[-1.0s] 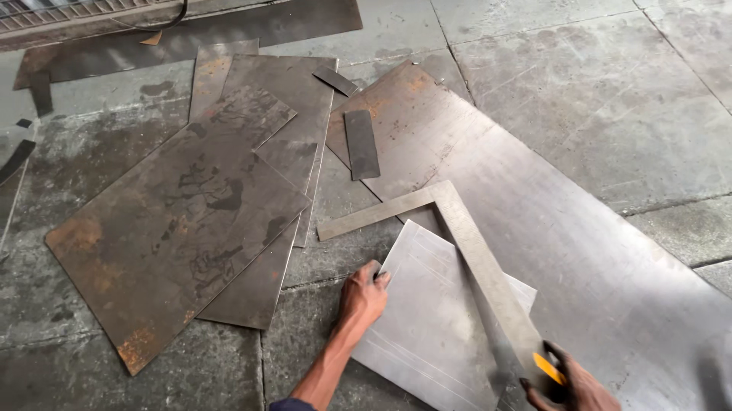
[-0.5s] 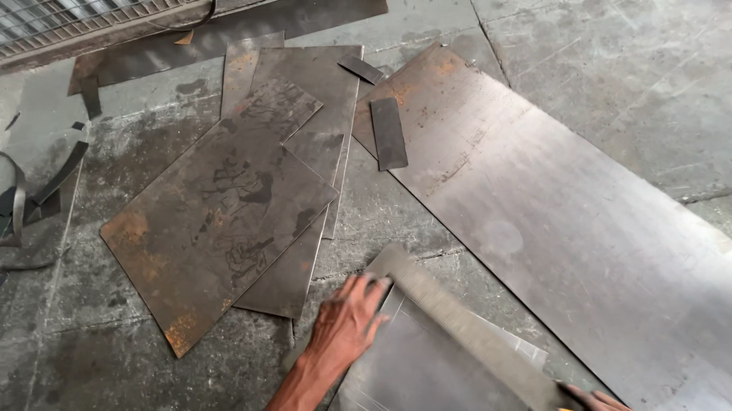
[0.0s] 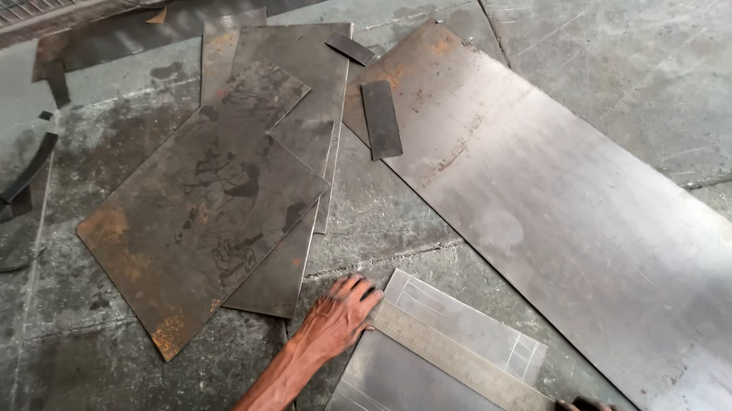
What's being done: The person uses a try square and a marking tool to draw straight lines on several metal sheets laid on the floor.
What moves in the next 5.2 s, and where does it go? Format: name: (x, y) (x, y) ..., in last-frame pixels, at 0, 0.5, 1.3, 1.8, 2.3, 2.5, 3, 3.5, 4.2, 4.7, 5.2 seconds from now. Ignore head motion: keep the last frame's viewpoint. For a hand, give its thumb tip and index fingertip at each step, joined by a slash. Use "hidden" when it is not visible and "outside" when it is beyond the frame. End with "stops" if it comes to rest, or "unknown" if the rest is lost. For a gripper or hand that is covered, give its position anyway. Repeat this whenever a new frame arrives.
steel try square: (455, 358) (475, 373) (463, 395) (457, 391) (459, 390) (462, 375) (458, 367) (471, 373) (478, 386) (488, 384) (471, 373)
yellow and black marking tool: (566, 388) (546, 378) outside outside outside outside (463, 338) (468, 366) outside outside outside
left hand: (372, 329)/(381, 297) (377, 327)/(384, 298) (377, 327)/(390, 299) (365, 317)/(387, 299) (368, 321)/(386, 300) (369, 319)/(387, 297) (368, 313)/(392, 299) (367, 312)/(393, 290) (379, 322)/(400, 297) (386, 315)/(414, 296) (370, 315)/(404, 287)
right hand: (552, 404)/(548, 360) (556, 385)/(555, 357) outside outside outside outside (473, 352)/(463, 329) (505, 382)/(472, 362) outside outside outside

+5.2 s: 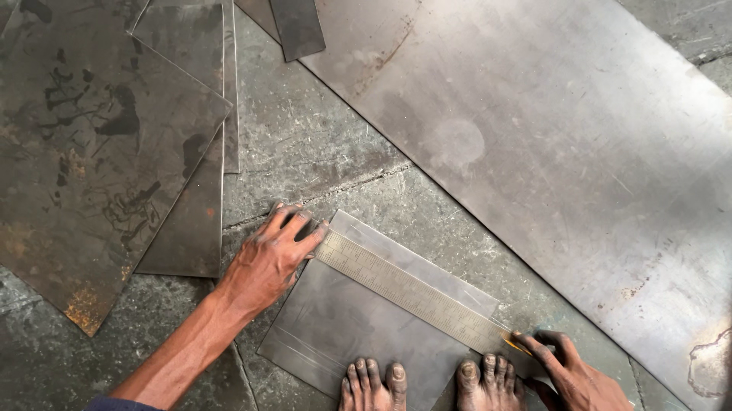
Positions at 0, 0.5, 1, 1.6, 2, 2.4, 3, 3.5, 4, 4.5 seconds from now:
steel try square: (414, 296) (400, 289) (403, 287) (423, 292) (425, 288) (427, 279) (432, 289) (425, 280) (405, 274) (400, 288)
yellow and black marking tool: (523, 347) (474, 293) (411, 266) (542, 349) (533, 339) (544, 331) (667, 311) (556, 376) (484, 278) (360, 233)
left hand: (291, 264)/(325, 226) (296, 249)/(313, 221) (303, 246)/(316, 221) (305, 251)/(325, 220) (315, 243)/(331, 216) (313, 246)/(333, 216) (315, 245)/(336, 211) (328, 237)/(342, 207) (304, 242)/(327, 214) (303, 248)/(323, 215)
right hand: (541, 390)/(518, 331) (485, 316)/(478, 293) (452, 280)/(415, 262) (558, 387)/(547, 331) (550, 371)/(541, 324) (557, 345)/(544, 316) (589, 346)/(576, 298) (565, 392)/(558, 331) (501, 288)/(491, 270) (395, 256)/(361, 225)

